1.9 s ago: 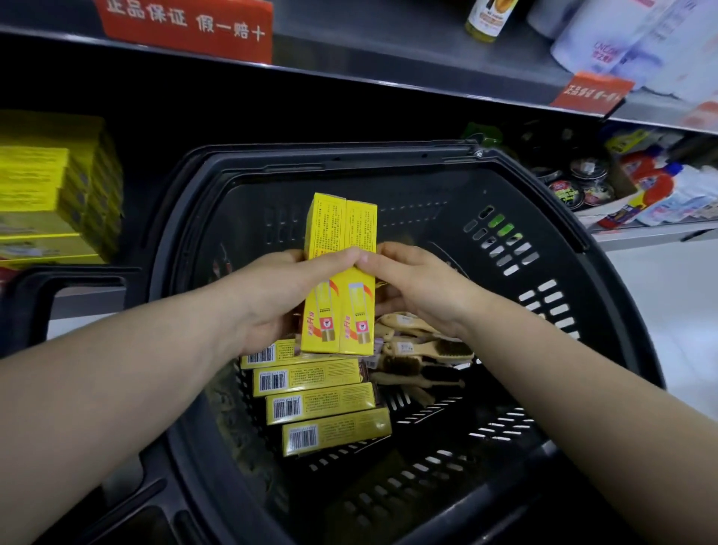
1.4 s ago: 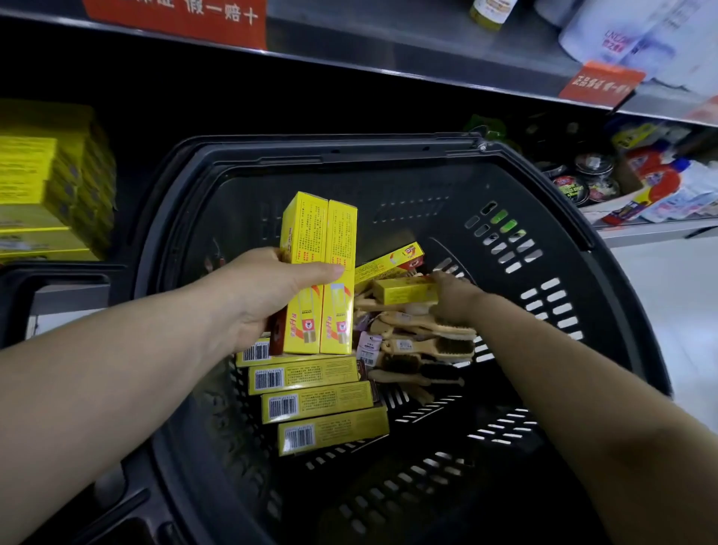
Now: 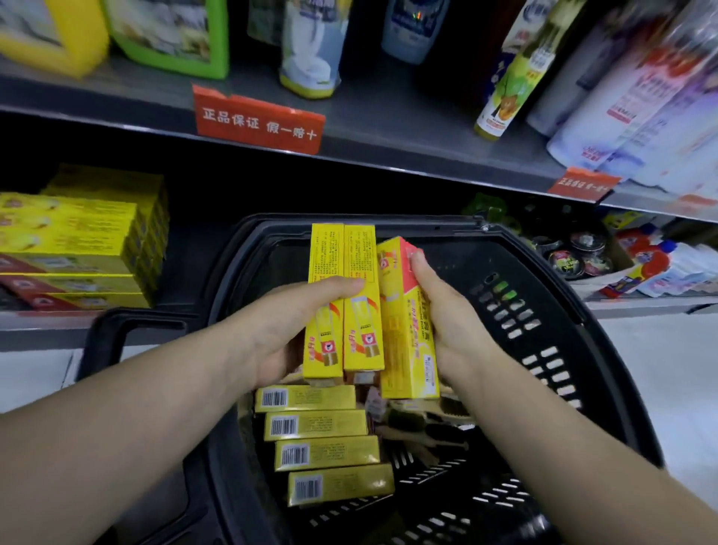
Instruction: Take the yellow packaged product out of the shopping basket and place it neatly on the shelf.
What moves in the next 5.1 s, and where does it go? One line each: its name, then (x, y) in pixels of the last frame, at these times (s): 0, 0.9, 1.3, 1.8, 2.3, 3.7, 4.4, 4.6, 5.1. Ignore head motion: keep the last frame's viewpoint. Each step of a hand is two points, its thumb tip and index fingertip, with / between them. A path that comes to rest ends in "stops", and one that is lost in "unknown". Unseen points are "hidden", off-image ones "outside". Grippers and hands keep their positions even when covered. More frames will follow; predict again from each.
slim yellow and red box: (324, 301) outside outside outside outside outside (48, 175) (62, 140) (65, 162)
slim yellow and red box: (362, 299) outside outside outside (11, 217) (78, 173) stops
slim yellow and red box: (406, 318) (111, 208) (45, 161) (71, 192) hidden (72, 189) stops
left hand: (371, 294)/(370, 307) outside outside outside (1, 204)/(22, 226) (6, 212)/(2, 227) (58, 238)/(7, 201) (70, 249)/(54, 215) (77, 257)/(71, 228)
right hand: (405, 260)/(375, 271) (74, 215)/(90, 199) (54, 169)/(63, 134) (78, 197)/(83, 180) (46, 242)/outside (104, 181)/(106, 160) (96, 186)/(112, 161) (111, 157)/(131, 129) (110, 172)/(116, 161)

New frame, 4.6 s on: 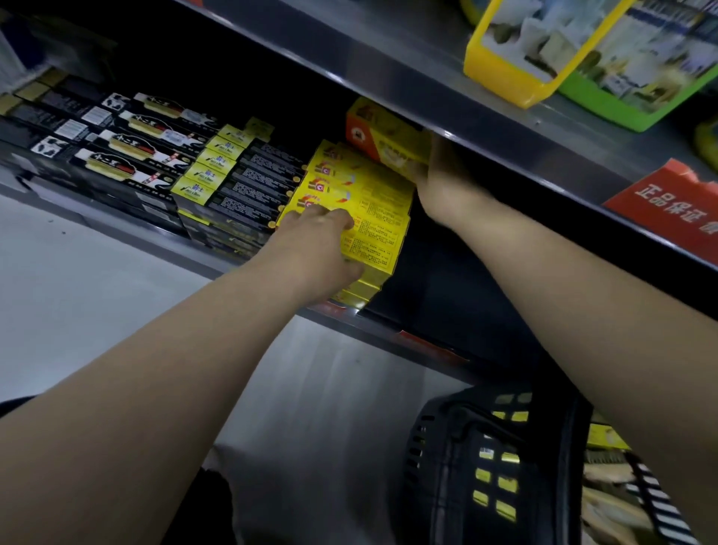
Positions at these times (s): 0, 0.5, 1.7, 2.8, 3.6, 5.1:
slim yellow and red box: (388, 138) (363, 153) (376, 154) stops
slim yellow and red box: (621, 461) (621, 461) (621, 461) outside outside (390, 140)
left hand: (365, 262)/(353, 215) (364, 269)/(356, 228) (680, 463)/(685, 444) outside/(710, 405) (697, 341)/(666, 375) (376, 251)/(369, 193)
right hand: (410, 162)/(432, 134) (387, 169)/(388, 155) (649, 433)/(644, 419) outside outside (418, 164)/(424, 136)

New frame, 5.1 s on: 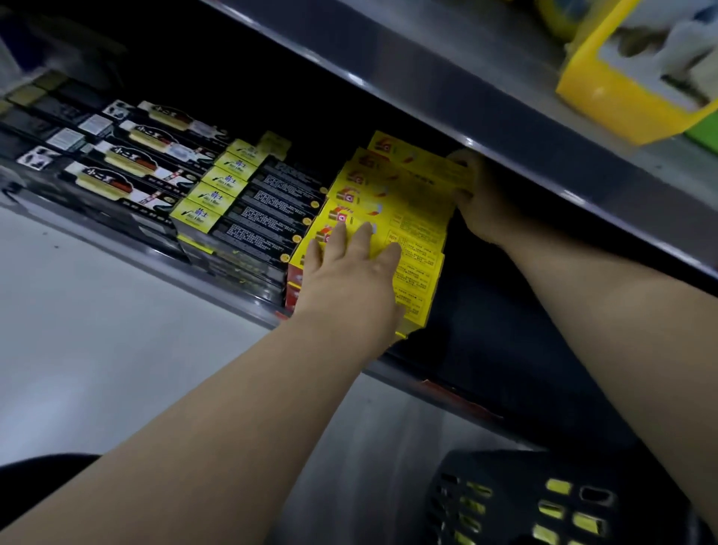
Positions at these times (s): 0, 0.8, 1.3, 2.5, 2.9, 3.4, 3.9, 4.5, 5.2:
left hand: (406, 294)/(400, 225) (489, 305)/(474, 267) outside outside outside outside outside outside outside
right hand: (449, 190)/(457, 159) (502, 254)/(481, 243) outside outside outside outside outside outside unknown

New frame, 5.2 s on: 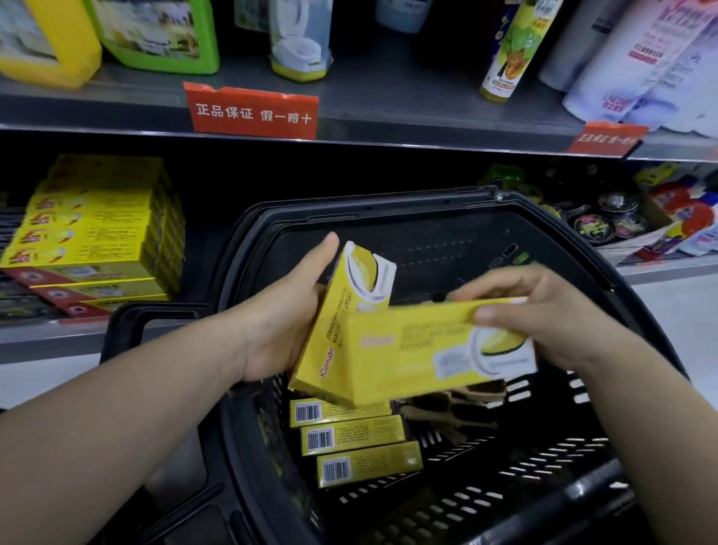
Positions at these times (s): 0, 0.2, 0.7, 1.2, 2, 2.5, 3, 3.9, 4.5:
wide yellow box with shoe picture: (342, 315) (355, 329) (291, 275) (255, 262) (201, 246) (97, 252) (163, 275) (16, 265) (44, 245)
wide yellow box with shoe picture: (440, 348) (397, 357) (329, 265) (294, 237) (237, 226) (125, 220) (183, 236) (63, 245) (93, 223)
wide yellow box with shoe picture: (340, 410) (340, 410) (334, 409) (333, 411) (358, 322) (157, 235) (209, 214) (223, 271) (219, 281)
left hand: (346, 237)/(393, 310) (398, 304)/(386, 323) (338, 278)/(340, 270) (281, 231)/(298, 233) (216, 213)/(232, 221) (114, 196)/(115, 209) (165, 214)/(190, 234) (43, 224)/(31, 237) (74, 206)/(54, 215)
right hand: (477, 326)/(454, 298) (417, 321)/(419, 291) (346, 418)/(354, 386) (365, 414)/(343, 377) (389, 324)/(365, 286) (242, 237)/(152, 193) (185, 210)/(240, 135) (234, 280)/(219, 251) (204, 252)/(204, 236)

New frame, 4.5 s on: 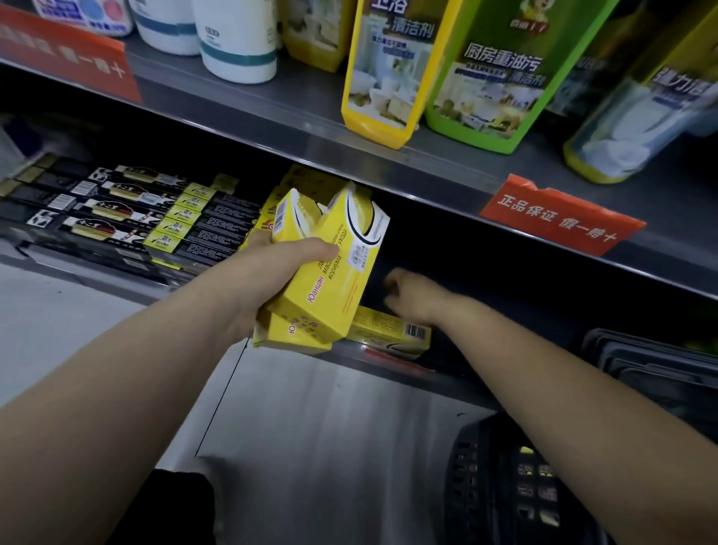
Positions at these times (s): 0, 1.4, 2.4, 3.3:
wide yellow box with shoe picture: (288, 270) (302, 271) (389, 323) (387, 288)
wide yellow box with shoe picture: (333, 262) (386, 304) hidden (387, 305)
left hand: (336, 250)/(302, 241) (305, 226)/(295, 217) (378, 298)/(363, 269) (370, 288)/(374, 268)
right hand: (383, 298)/(382, 279) (400, 315)/(414, 297) (410, 322)/(417, 303) (403, 306)/(401, 273)

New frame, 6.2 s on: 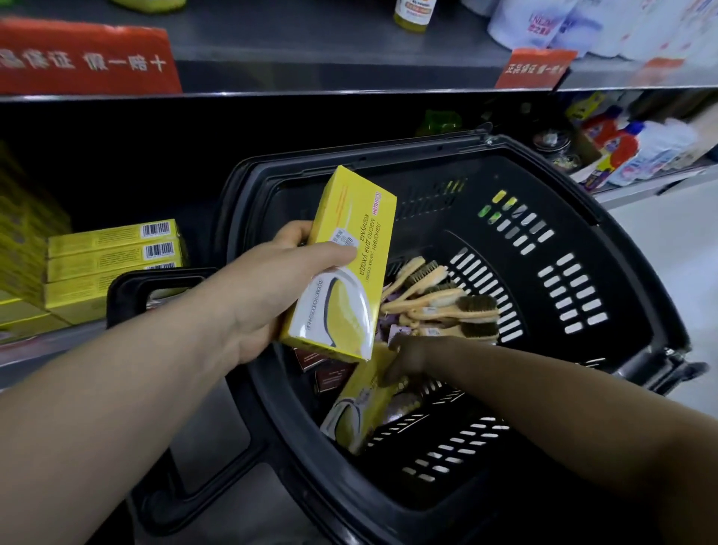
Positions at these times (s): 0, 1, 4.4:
wide yellow box with shoe picture: (341, 264) (297, 240) outside
wide yellow box with shoe picture: (361, 399) (353, 242) outside
left hand: (356, 249)/(350, 230) (359, 219)/(321, 212) outside
right hand: (381, 384)/(384, 356) (379, 174)/(355, 183) (141, 233)/(143, 206)

